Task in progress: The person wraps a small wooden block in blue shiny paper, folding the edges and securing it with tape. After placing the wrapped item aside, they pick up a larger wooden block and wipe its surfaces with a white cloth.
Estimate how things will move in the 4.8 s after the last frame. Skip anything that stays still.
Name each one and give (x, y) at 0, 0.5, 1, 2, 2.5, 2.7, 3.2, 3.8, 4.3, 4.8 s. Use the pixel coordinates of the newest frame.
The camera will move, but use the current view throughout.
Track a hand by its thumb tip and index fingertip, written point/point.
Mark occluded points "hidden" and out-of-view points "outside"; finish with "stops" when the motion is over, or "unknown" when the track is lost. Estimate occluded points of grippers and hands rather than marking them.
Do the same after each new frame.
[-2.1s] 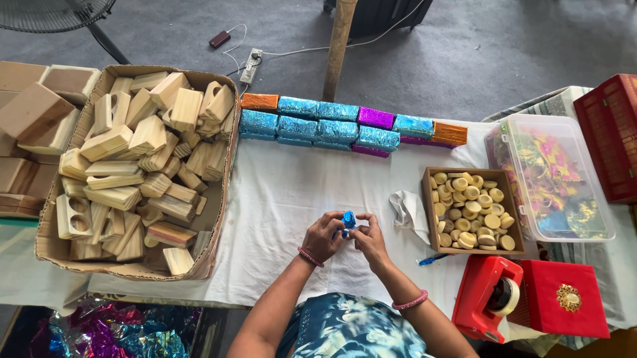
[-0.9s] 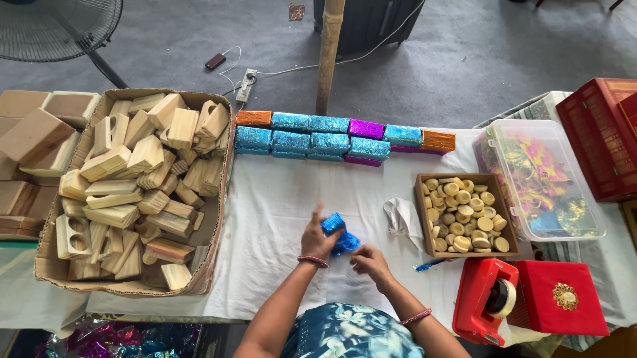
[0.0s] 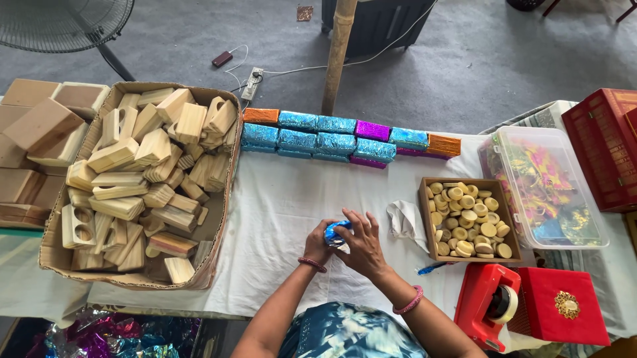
left hand: (340, 240)/(334, 222) (343, 239)/(340, 222) (348, 242)/(339, 218) (342, 227)/(337, 222) (341, 228)/(338, 225) (339, 232)/(338, 225) (343, 233)/(332, 229) (341, 239)/(340, 230) (344, 240)/(348, 222) (347, 239)/(352, 235)
right hand: (333, 249)/(336, 232) (334, 246)/(344, 229) (340, 246)/(344, 235) (348, 228)/(351, 225) (348, 232)/(352, 232) (351, 233)/(349, 229) (348, 224)/(347, 223) (344, 234)/(344, 219) (353, 243)/(351, 232) (354, 243)/(352, 229)

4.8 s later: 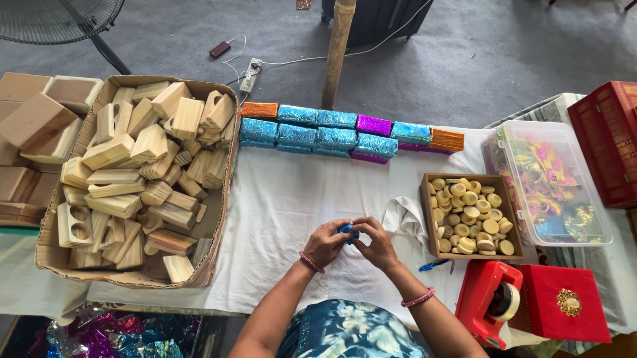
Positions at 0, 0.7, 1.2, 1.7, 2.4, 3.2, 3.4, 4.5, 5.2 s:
small block wrapped in shiny blue paper: (348, 232) (369, 224) (371, 221) (372, 222) (352, 230) (346, 234) (346, 235) (340, 231) (338, 237)
right hand: (353, 241)/(351, 227) (519, 321)/(533, 316) (495, 328)/(488, 328) (483, 341)/(479, 338) (358, 255)/(363, 228) (352, 245)/(363, 227) (351, 245)/(360, 230) (345, 243)/(356, 233) (349, 237)/(350, 231)

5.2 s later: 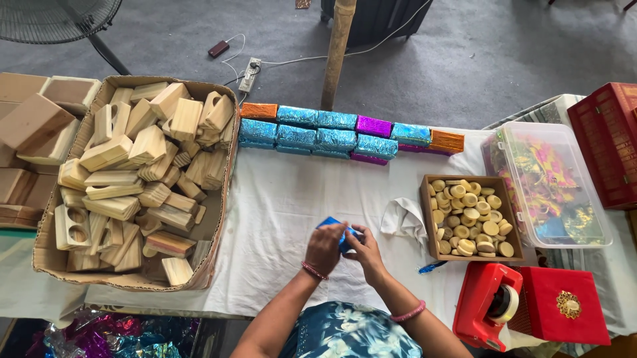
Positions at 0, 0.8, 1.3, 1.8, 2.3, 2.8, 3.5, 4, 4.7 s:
small block wrapped in shiny blue paper: (341, 235) (389, 162) (402, 154) (406, 166) stops
white wiping cloth: (403, 219) (403, 219) (403, 219) (403, 219) (374, 228) (332, 239) (292, 214) (349, 237) (362, 214)
wooden block with round holes and swivel lid: (170, 246) (170, 246) (170, 246) (170, 246) (170, 246) (184, 240) (236, 229) (304, 230) (348, 221)
left hand: (340, 237)/(345, 222) (331, 243)/(319, 219) (329, 242)/(320, 219) (324, 233)/(316, 211) (243, 188)/(244, 188) (213, 228)/(203, 214) (252, 223)/(266, 205) (309, 222)/(324, 201) (333, 212)/(350, 201)
right hand: (351, 234)/(352, 228) (393, 180)/(401, 157) (410, 168)/(409, 151) (379, 206)/(391, 186) (379, 231)/(372, 223) (338, 247)/(336, 230) (301, 220)/(306, 199) (324, 220)/(334, 216) (362, 233)/(356, 223)

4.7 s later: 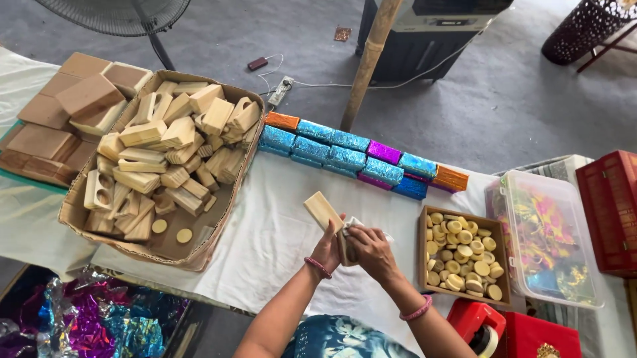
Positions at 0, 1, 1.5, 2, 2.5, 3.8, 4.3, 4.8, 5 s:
white wiping cloth: (353, 226) (314, 215) (313, 217) (323, 226) (313, 244) (319, 246) (331, 256) (323, 245) (321, 241)
wooden block with round holes and swivel lid: (336, 228) (319, 214) (321, 208) (317, 210) (323, 212) (324, 212) (326, 217) (334, 223) (331, 219)
left hand: (327, 222)/(346, 215) (323, 209)/(339, 213) (317, 210)/(337, 211) (318, 209)/(333, 212) (326, 212)/(330, 219) (319, 210)/(329, 215) (322, 217)/(328, 223) (336, 224)/(335, 228) (328, 221)/(331, 226)
right hand: (353, 247)/(349, 236) (331, 238)/(329, 228) (335, 232)/(335, 224) (340, 234)/(339, 228) (323, 252)/(321, 247) (325, 250)/(327, 241) (333, 243)/(330, 239) stops

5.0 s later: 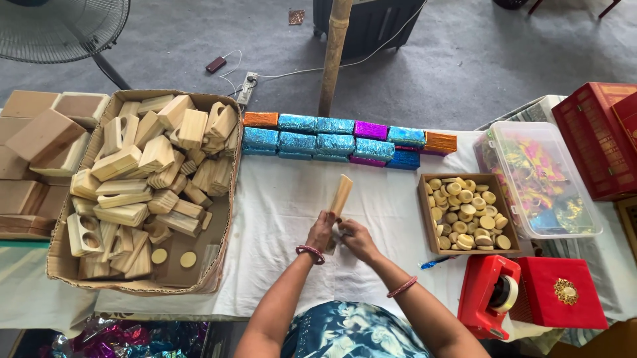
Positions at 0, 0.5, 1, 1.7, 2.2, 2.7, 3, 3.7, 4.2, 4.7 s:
white wiping cloth: (338, 231) (334, 209) (334, 229) (339, 234) (340, 232) (343, 230) (343, 219) (333, 222) (333, 232) (332, 237)
wooden block with round holes and swivel lid: (337, 209) (334, 224) (327, 210) (333, 214) (338, 210) (338, 210) (336, 204) (317, 197) (330, 199) (330, 201)
left hand: (331, 211)/(333, 216) (344, 243)/(346, 228) (325, 210)/(339, 215) (334, 214)/(336, 215) (338, 213)/(337, 215) (339, 211)/(337, 211) (335, 209)/(334, 211) (310, 202)/(314, 194) (324, 204)/(328, 200) (324, 202)/(328, 205)
right hand: (342, 235)/(338, 228) (339, 231)/(334, 222) (342, 241)/(333, 231) (346, 237)/(339, 229) (346, 239)/(340, 230) (345, 239)/(342, 231) (351, 227)/(341, 221) (337, 232)/(333, 220) (334, 240)/(330, 233) (334, 245)/(330, 239)

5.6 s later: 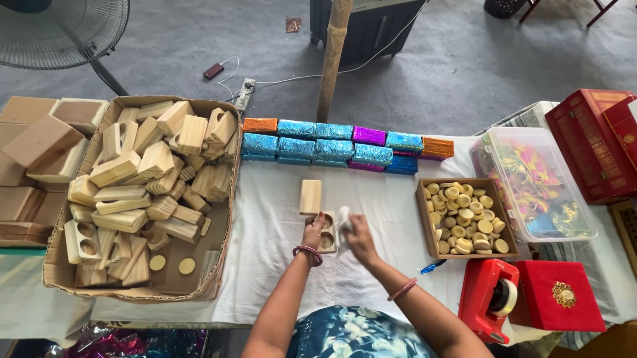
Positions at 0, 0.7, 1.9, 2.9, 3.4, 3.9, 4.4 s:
white wiping cloth: (343, 219) (350, 210) (329, 226) (352, 196) (357, 202) (337, 229) (328, 227)
wooden block with round holes and swivel lid: (318, 215) (340, 224) (323, 209) (338, 226) (335, 229) (330, 211) (333, 203)
left hand: (320, 212)/(320, 215) (330, 213)/(346, 219) (317, 210)/(332, 212) (323, 213)/(346, 218) (318, 214)/(341, 218) (307, 209)/(327, 204) (310, 205)/(325, 196)
right hand: (343, 228)/(343, 218) (352, 222)/(350, 215) (338, 235)/(330, 221) (355, 214)/(355, 197) (365, 208)/(362, 194) (344, 236)/(339, 221) (340, 240)/(329, 233)

